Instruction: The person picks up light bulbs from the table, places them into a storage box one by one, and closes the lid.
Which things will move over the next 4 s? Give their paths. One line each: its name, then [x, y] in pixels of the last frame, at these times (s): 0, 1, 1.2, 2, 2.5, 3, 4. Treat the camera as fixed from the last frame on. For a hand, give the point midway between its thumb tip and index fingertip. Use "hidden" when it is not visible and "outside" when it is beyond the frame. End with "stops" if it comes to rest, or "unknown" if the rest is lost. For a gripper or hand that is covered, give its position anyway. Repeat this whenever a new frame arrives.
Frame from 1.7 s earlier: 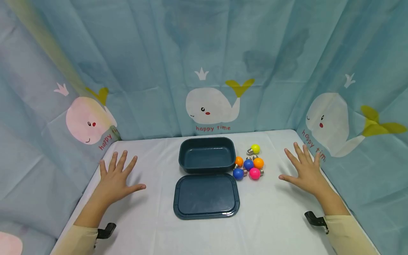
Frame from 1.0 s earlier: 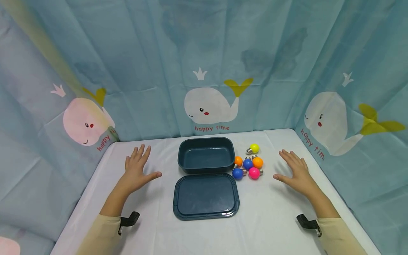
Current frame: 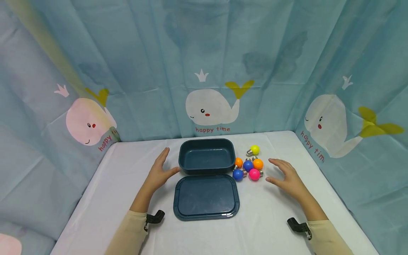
pink light bulb: [254, 174] [254, 174] [254, 174] [255, 173] [247, 159] [231, 146] [197, 145]
left hand: [169, 158] [179, 162] stops
right hand: [264, 171] [259, 175] [258, 177] [258, 175] [250, 160] [233, 146] [195, 143]

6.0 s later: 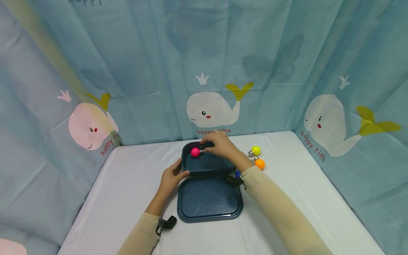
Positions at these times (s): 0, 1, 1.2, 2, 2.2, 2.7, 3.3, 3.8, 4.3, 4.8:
right hand: [197, 147] [223, 161] [227, 162] [247, 154] [251, 154] [257, 158] [258, 164] stops

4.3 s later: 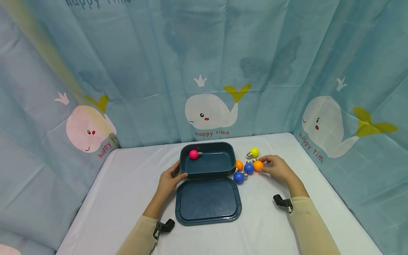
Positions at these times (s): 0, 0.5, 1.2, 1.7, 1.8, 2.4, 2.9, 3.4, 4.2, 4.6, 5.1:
orange light bulb: [258, 166] [259, 164] [255, 157] [247, 147] [243, 146] [225, 142] [213, 145] [210, 150] [209, 154] stops
right hand: [256, 166] [258, 164] [255, 157] [245, 148] [242, 147] [223, 141] [210, 144] [207, 149] [204, 153] [205, 151] [210, 148]

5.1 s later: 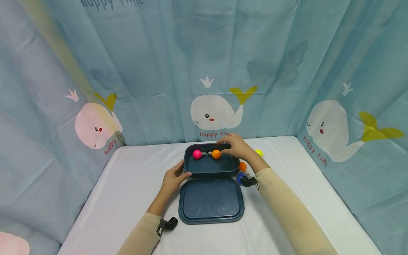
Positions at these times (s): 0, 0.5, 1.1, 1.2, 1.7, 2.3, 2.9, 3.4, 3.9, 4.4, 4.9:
blue light bulb: [261, 169] [261, 169] [261, 169] [261, 169] [261, 169] [261, 169] [261, 169] [261, 169] [261, 169] [260, 164] [253, 156]
right hand: [214, 149] [223, 154] [231, 159] [233, 159] [244, 155] [256, 157] [259, 165] [258, 168] [259, 169] [259, 165] [253, 157]

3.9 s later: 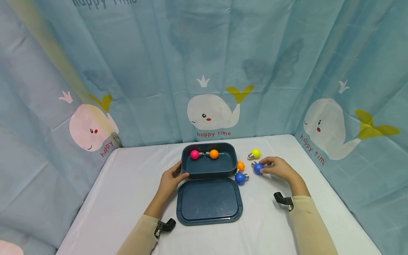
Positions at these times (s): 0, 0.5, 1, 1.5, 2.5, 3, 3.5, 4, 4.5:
blue light bulb: [258, 169] [258, 164] [251, 155] [242, 150] [218, 144] [209, 148] [203, 154] [201, 157] [201, 160]
right hand: [256, 168] [257, 164] [250, 156] [241, 151] [215, 144] [205, 148] [199, 154] [196, 157] [196, 158]

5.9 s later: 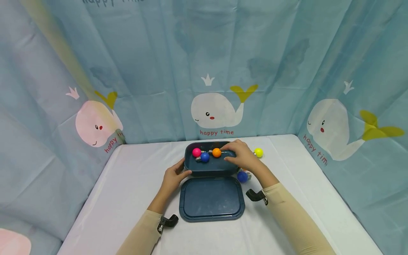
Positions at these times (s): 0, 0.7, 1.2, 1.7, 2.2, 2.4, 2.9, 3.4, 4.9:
blue light bulb: [243, 177] [243, 177] [243, 177] [243, 177] [243, 177] [243, 177] [243, 177] [244, 176] [212, 149]
right hand: [218, 155] [229, 163] [234, 164] [242, 168] [245, 176] [245, 177] [244, 177] [246, 176] [213, 148]

